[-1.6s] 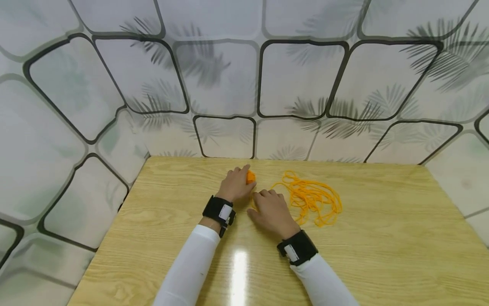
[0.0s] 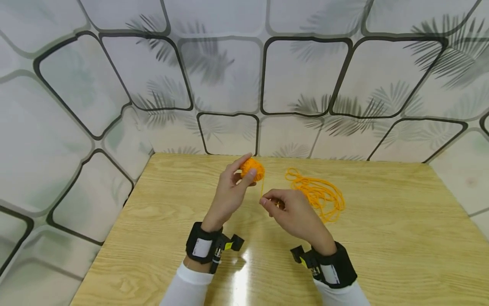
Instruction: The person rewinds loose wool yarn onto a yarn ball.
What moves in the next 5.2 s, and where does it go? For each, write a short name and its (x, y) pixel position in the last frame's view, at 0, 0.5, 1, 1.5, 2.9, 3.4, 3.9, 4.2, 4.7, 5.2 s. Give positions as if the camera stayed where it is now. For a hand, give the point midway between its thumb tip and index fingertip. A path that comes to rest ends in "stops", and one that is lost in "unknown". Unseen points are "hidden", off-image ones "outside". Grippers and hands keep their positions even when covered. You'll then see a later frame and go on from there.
orange yarn ball: (253, 170) (247, 169) (256, 195) (254, 206) (249, 172) (244, 167) (277, 217) (288, 225) (241, 162) (264, 201)
loose orange yarn: (316, 195) (314, 195) (306, 196) (309, 196) (322, 194) (319, 191) (309, 202) (309, 203) (330, 197) (330, 189)
left hand: (253, 163) (249, 163) (255, 187) (252, 199) (243, 174) (245, 168) (277, 216) (281, 218) (238, 163) (266, 200)
right hand: (260, 202) (263, 201) (306, 173) (319, 173) (277, 190) (268, 204) (308, 186) (301, 181) (269, 202) (287, 197)

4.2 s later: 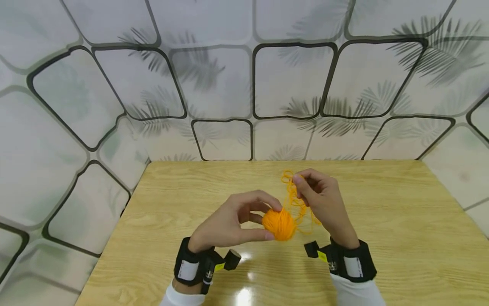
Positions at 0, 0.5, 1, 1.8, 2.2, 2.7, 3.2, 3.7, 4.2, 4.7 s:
orange yarn ball: (280, 224) (233, 165) (258, 204) (268, 212) (246, 172) (260, 183) (272, 200) (271, 197) (257, 183) (265, 196)
loose orange yarn: (298, 201) (315, 195) (315, 187) (328, 197) (317, 197) (322, 196) (306, 216) (300, 219) (309, 211) (301, 228)
left hand: (274, 219) (231, 166) (261, 202) (262, 209) (242, 174) (258, 184) (270, 199) (264, 196) (255, 184) (263, 196)
right hand: (293, 182) (263, 204) (280, 198) (279, 191) (261, 204) (273, 211) (286, 137) (263, 177) (258, 236) (275, 188)

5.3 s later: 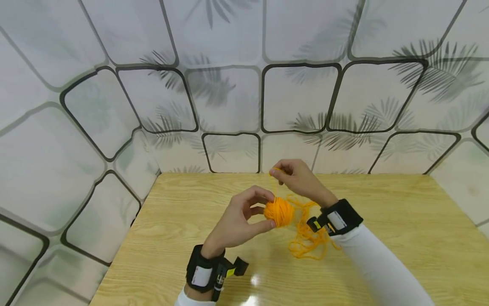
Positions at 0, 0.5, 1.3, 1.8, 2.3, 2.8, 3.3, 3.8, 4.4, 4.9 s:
orange yarn ball: (279, 212) (256, 185) (274, 211) (278, 220) (253, 182) (258, 192) (275, 225) (250, 184) (257, 197) (277, 239)
loose orange yarn: (308, 235) (318, 221) (308, 231) (308, 231) (319, 223) (304, 242) (305, 232) (310, 233) (301, 238) (303, 231)
left hand: (275, 210) (253, 186) (272, 210) (275, 218) (249, 185) (256, 193) (271, 222) (244, 188) (257, 199) (275, 237)
right hand: (272, 174) (260, 233) (284, 179) (284, 156) (264, 218) (288, 212) (287, 161) (269, 203) (288, 214) (305, 155)

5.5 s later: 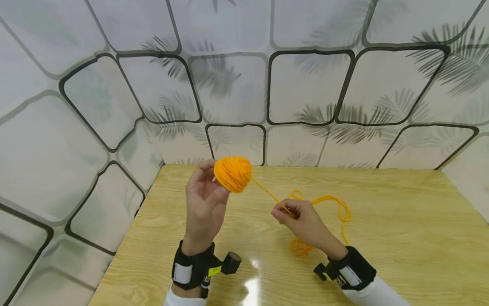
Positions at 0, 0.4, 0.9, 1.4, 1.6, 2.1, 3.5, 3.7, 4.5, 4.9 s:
orange yarn ball: (233, 173) (248, 179) (284, 225) (298, 244) (295, 219) (272, 190) (286, 205) (271, 184) (283, 204) (292, 214)
loose orange yarn: (317, 221) (318, 214) (306, 231) (306, 217) (307, 239) (317, 212) (302, 232) (305, 237) (302, 231) (316, 228)
left hand: (228, 176) (247, 180) (284, 225) (296, 242) (287, 217) (271, 192) (276, 202) (264, 185) (281, 201) (288, 210)
right hand: (275, 214) (282, 233) (315, 178) (306, 164) (288, 191) (283, 222) (289, 177) (278, 202) (312, 193) (329, 154)

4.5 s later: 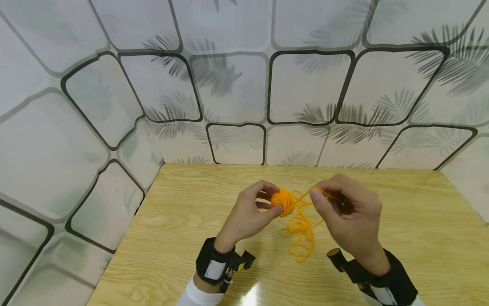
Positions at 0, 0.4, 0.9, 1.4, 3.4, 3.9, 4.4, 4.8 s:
orange yarn ball: (283, 203) (292, 213) (280, 191) (259, 178) (255, 175) (278, 207) (286, 217) (260, 173)
loose orange yarn: (303, 229) (317, 226) (315, 221) (321, 209) (307, 236) (297, 237) (296, 238) (293, 238)
left hand: (281, 200) (289, 209) (268, 189) (255, 178) (251, 177) (275, 203) (281, 211) (253, 175)
right hand: (313, 191) (329, 153) (285, 179) (277, 219) (288, 205) (307, 170) (301, 154) (274, 191)

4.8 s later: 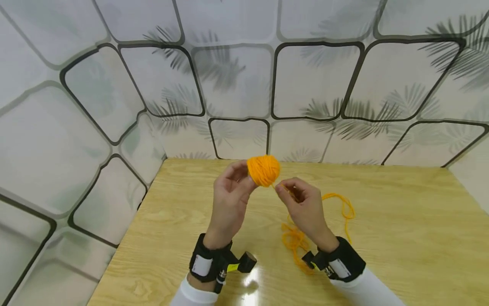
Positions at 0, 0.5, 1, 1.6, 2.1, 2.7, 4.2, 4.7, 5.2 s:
orange yarn ball: (264, 171) (277, 189) (284, 199) (297, 214) (267, 175) (281, 190) (254, 170) (276, 188) (294, 209)
loose orange yarn: (297, 237) (299, 243) (307, 234) (305, 242) (300, 242) (317, 229) (315, 220) (314, 226) (313, 228)
left hand: (257, 173) (274, 186) (280, 195) (287, 204) (263, 175) (275, 188) (249, 170) (270, 187) (283, 203)
right hand: (278, 189) (294, 195) (335, 166) (306, 158) (281, 205) (316, 165) (293, 212) (319, 182) (301, 166)

